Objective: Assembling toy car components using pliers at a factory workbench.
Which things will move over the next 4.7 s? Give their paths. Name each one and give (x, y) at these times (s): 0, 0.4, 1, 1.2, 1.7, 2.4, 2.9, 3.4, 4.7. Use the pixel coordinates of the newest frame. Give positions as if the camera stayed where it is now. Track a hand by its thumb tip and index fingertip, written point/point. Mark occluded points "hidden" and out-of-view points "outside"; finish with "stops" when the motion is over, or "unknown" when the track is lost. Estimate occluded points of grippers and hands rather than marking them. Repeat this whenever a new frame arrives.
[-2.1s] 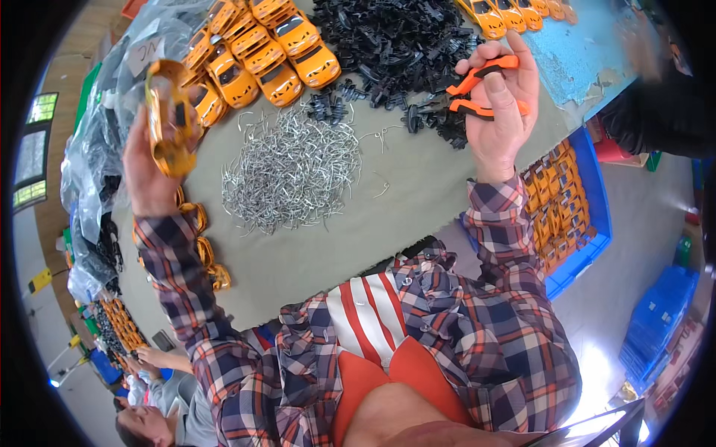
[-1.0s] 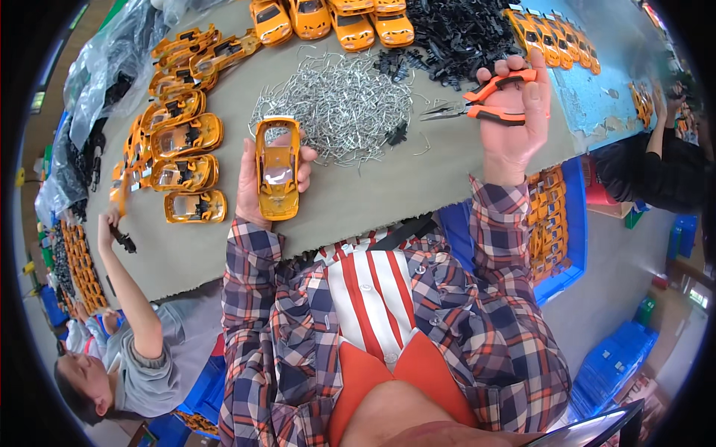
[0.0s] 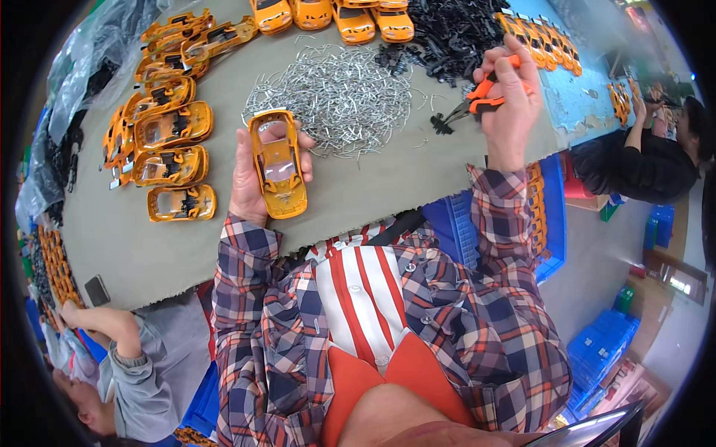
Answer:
orange-handled pliers: (479, 98) (490, 103) (349, 126) (347, 129) (325, 145) (337, 154) (336, 168) (412, 163) (518, 111)
orange toy car shell: (279, 163) (297, 164) (320, 158) (320, 159) (320, 161) (323, 166) (316, 159) (202, 95) hidden
small black plastic part: (441, 124) (445, 126) (314, 151) (320, 150) (321, 168) (325, 173) (320, 165) (215, 96) hidden
left hand: (234, 128)/(297, 122) (247, 122)/(309, 119) (278, 114)/(333, 113) (281, 113)/(333, 116) (283, 119)/(329, 111) (285, 130)/(324, 116) (285, 122)/(324, 118) (147, 92)/(173, 71) outside
right hand: (501, 60)/(506, 37) (506, 71)/(519, 53) (387, 89)/(388, 33) (380, 94)/(384, 37) (324, 108)/(315, 48) (338, 115)/(331, 65) (337, 174)/(341, 104) (425, 158)/(442, 96) (561, 110)/(580, 74)

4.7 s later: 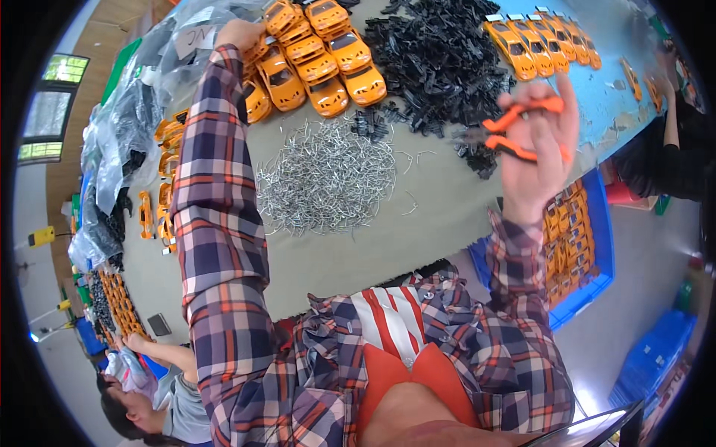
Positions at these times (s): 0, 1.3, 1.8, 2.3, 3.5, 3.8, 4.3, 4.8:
orange-handled pliers: (500, 132) (473, 151) (483, 118) (416, 188) (336, 221) (320, 241) (324, 226) (336, 233)
orange toy car shell: (256, 47) (246, 248) (300, 218) (339, 216) (324, 224) (330, 222) (334, 217) (334, 213)
small black plastic part: hidden (436, 184) (454, 132) (361, 198) (303, 242) (301, 259) (313, 251) (314, 246)
left hand: (264, 28)/(252, 39) (195, 225)/(255, 196) (256, 186)/(307, 173) (310, 177)/(362, 164) (285, 185)/(334, 180) (291, 187)/(331, 173) (297, 187)/(334, 169) (300, 184)/(334, 170)
right hand: (542, 122)/(561, 75) (491, 118)/(492, 76) (485, 98)/(499, 58) (449, 179)/(450, 110) (358, 204)/(349, 145) (327, 228)/(311, 169) (316, 196)/(303, 147) (337, 213)/(329, 172)

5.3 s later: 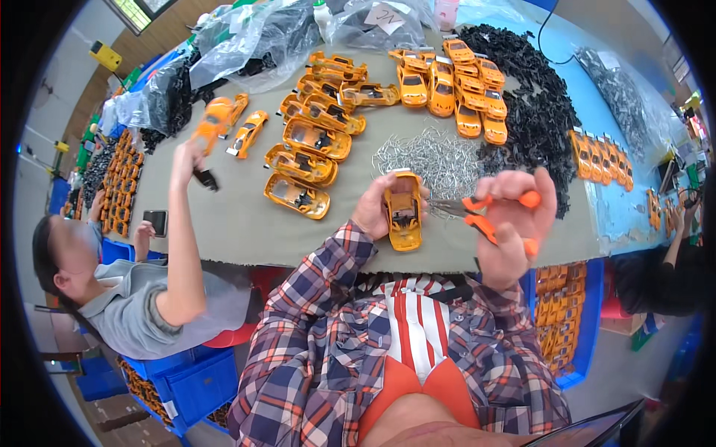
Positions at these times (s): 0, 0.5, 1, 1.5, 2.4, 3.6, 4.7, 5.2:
orange-handled pliers: (479, 212) (505, 240) (528, 239) (539, 211) (520, 160) (524, 183) (462, 166) (423, 180)
orange toy car shell: (404, 210) (317, 68) (298, 63) hidden hidden hidden hidden hidden
orange toy car shell: (414, 58) (414, 58) (414, 58) (385, 49) (398, 37) (384, 169) (400, 191) (405, 196)
orange toy car shell: hidden hidden hidden hidden (361, 80) (386, 108) stops
small black plastic part: hidden (496, 186) (496, 186) (496, 186) (503, 192) (486, 198) (406, 181) (396, 198)
left hand: (390, 169)/(418, 178) (300, 62)/(301, 61) (360, 43)/(351, 33) (371, 42)/(352, 46) (361, 26)/(361, 37) (337, 139)/(378, 154) (380, 144)/(424, 158) (388, 149)/(422, 158)
right hand: (507, 231)/(543, 165) (525, 244)/(545, 202) (551, 250)/(570, 204) (574, 214)/(589, 183) (533, 148)/(492, 104) (552, 159)/(558, 140) (512, 148)/(522, 103) (444, 162)/(446, 110)

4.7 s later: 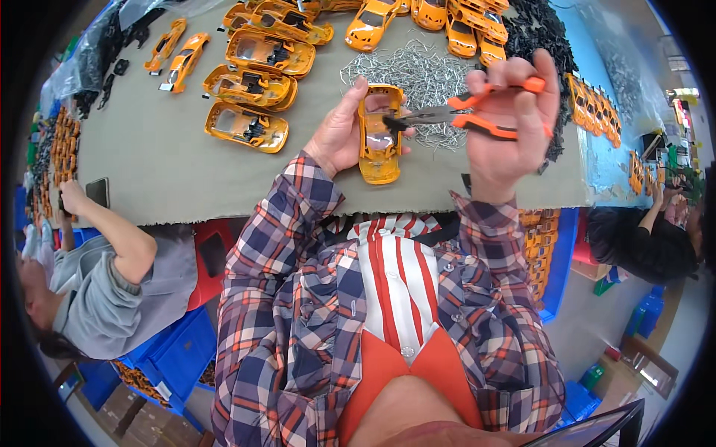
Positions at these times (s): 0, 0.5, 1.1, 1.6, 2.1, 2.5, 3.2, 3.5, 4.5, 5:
orange-handled pliers: (465, 112) (422, 122) (417, 117) (418, 134) (424, 161) (489, 179) (499, 175) (551, 168) (523, 64) (558, 87)
orange toy car shell: (380, 134) (385, 140) (387, 142) (386, 145) (385, 145) (270, 31) (256, 9) outside stops
orange toy car shell: (370, 25) (370, 25) (370, 25) (370, 25) (370, 25) (370, 25) (370, 25) (372, 26) (369, 149) (373, 152)
small black plastic part: (393, 122) (381, 141) (387, 149) (385, 152) (382, 155) (281, 41) hidden hidden hidden hidden
left hand: (355, 79)/(406, 98) (366, 85)/(404, 98) (368, 93)/(405, 98) (367, 96)/(401, 98) (369, 95)/(406, 104) (235, 5)/outside outside (370, 21)/(339, 5) (325, 104)/(376, 120) (326, 106)/(380, 124)
right hand: (530, 102)/(546, 57) (452, 103)/(459, 43) (431, 71)/(423, 31) (439, 98)/(445, 55) (435, 173)/(472, 94) (516, 189)/(535, 128) (517, 182)/(530, 126) (596, 178)/(603, 125) (534, 38)/(517, 3) (593, 62)/(589, 37)

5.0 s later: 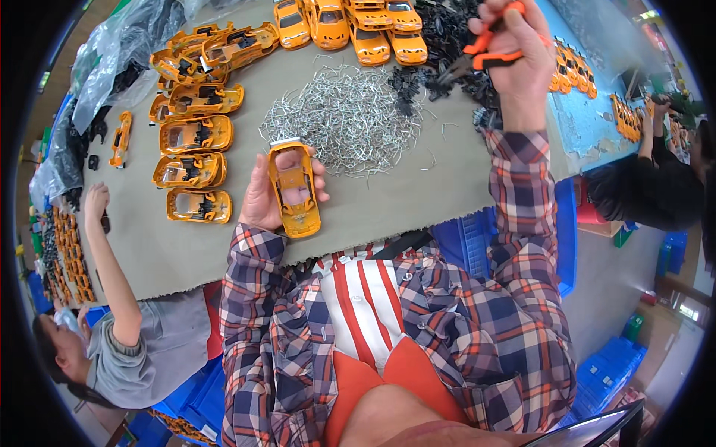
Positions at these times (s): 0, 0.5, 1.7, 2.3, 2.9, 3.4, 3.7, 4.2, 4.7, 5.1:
orange-handled pliers: (479, 54) (473, 113) (330, 154) (327, 152) (329, 183) (365, 155) (404, 175) (442, 186) (472, 179) (481, 96)
orange toy car shell: (294, 189) (306, 180) (323, 172) (323, 176) (324, 176) (309, 165) (206, 100) (202, 102) (180, 115) hidden
orange toy car shell: (291, 23) (291, 23) (291, 23) (291, 23) (291, 23) (291, 23) (291, 23) (291, 23) (291, 23) (252, 40)
small black plastic part: (437, 88) (441, 138) (305, 184) (310, 189) (299, 197) (310, 171) (212, 102) hidden hidden hidden
left hand: (255, 150)/(312, 147) (262, 137)/(318, 135) (289, 128)/(332, 125) (291, 135)/(331, 125) (296, 136)/(335, 136) (268, 129)/(300, 123) (167, 98)/(175, 93) (175, 93)/(169, 84) (256, 29)/(244, 32) (252, 32)/(230, 44)
right hand: (512, 12)/outside (492, 75)/(501, 57) (334, 126)/(327, 68) (326, 102)/(321, 63) (338, 188)/(347, 117) (406, 168)/(444, 63) (427, 163)/(443, 101) (463, 182)/(481, 123) (512, 174)/(524, 116) (524, 83)/(536, 42)

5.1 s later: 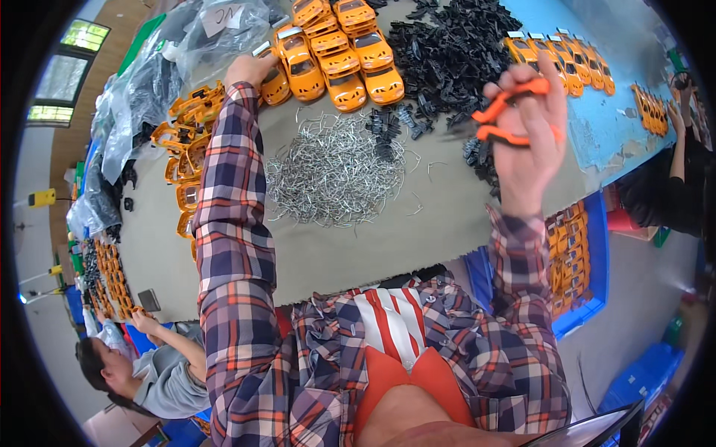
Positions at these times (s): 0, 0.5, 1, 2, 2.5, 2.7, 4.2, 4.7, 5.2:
orange-handled pliers: (488, 123) (471, 123) (483, 109) (376, 169) (358, 184) (349, 189) (427, 213) (443, 216) (482, 194)
orange toy car shell: (272, 78) (249, 75) (256, 152) (339, 207) (336, 209) (338, 206) (280, 132) (265, 127) (248, 131)
small black plastic part: hidden (434, 136) (439, 130) (334, 200) (335, 214) (335, 214) (292, 130) (279, 125) hidden
left hand: (273, 59)/(255, 70) (241, 57)/(241, 58) (217, 110)/(266, 99) (314, 155)/(362, 157) (314, 161)/(358, 159) (315, 162)/(355, 158) (248, 125)/(251, 114) (235, 131)/(231, 114) (323, 47)/(295, 41)
right hand: (529, 107)/(541, 56) (487, 90)/(496, 54) (509, 80)/(526, 67) (405, 139)/(404, 93) (374, 155)/(359, 105) (359, 163)/(341, 112) (450, 214)/(468, 141) (450, 217)/(465, 156) (510, 193)/(528, 129)

